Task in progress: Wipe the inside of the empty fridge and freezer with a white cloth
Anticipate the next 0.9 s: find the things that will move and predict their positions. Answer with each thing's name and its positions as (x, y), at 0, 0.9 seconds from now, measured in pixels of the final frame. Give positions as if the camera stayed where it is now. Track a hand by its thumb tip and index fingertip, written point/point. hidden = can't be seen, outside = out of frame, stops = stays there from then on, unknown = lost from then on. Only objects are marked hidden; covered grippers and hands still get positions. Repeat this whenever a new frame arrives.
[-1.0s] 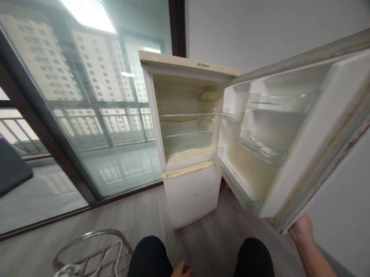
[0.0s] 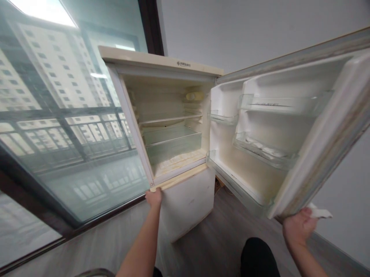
white cloth: (319, 212) (309, 226)
white lower freezer door: (186, 202) (213, 220)
left hand: (157, 187)/(151, 187) (207, 258)/(201, 240)
right hand: (303, 205)/(297, 210) (300, 220)/(293, 222)

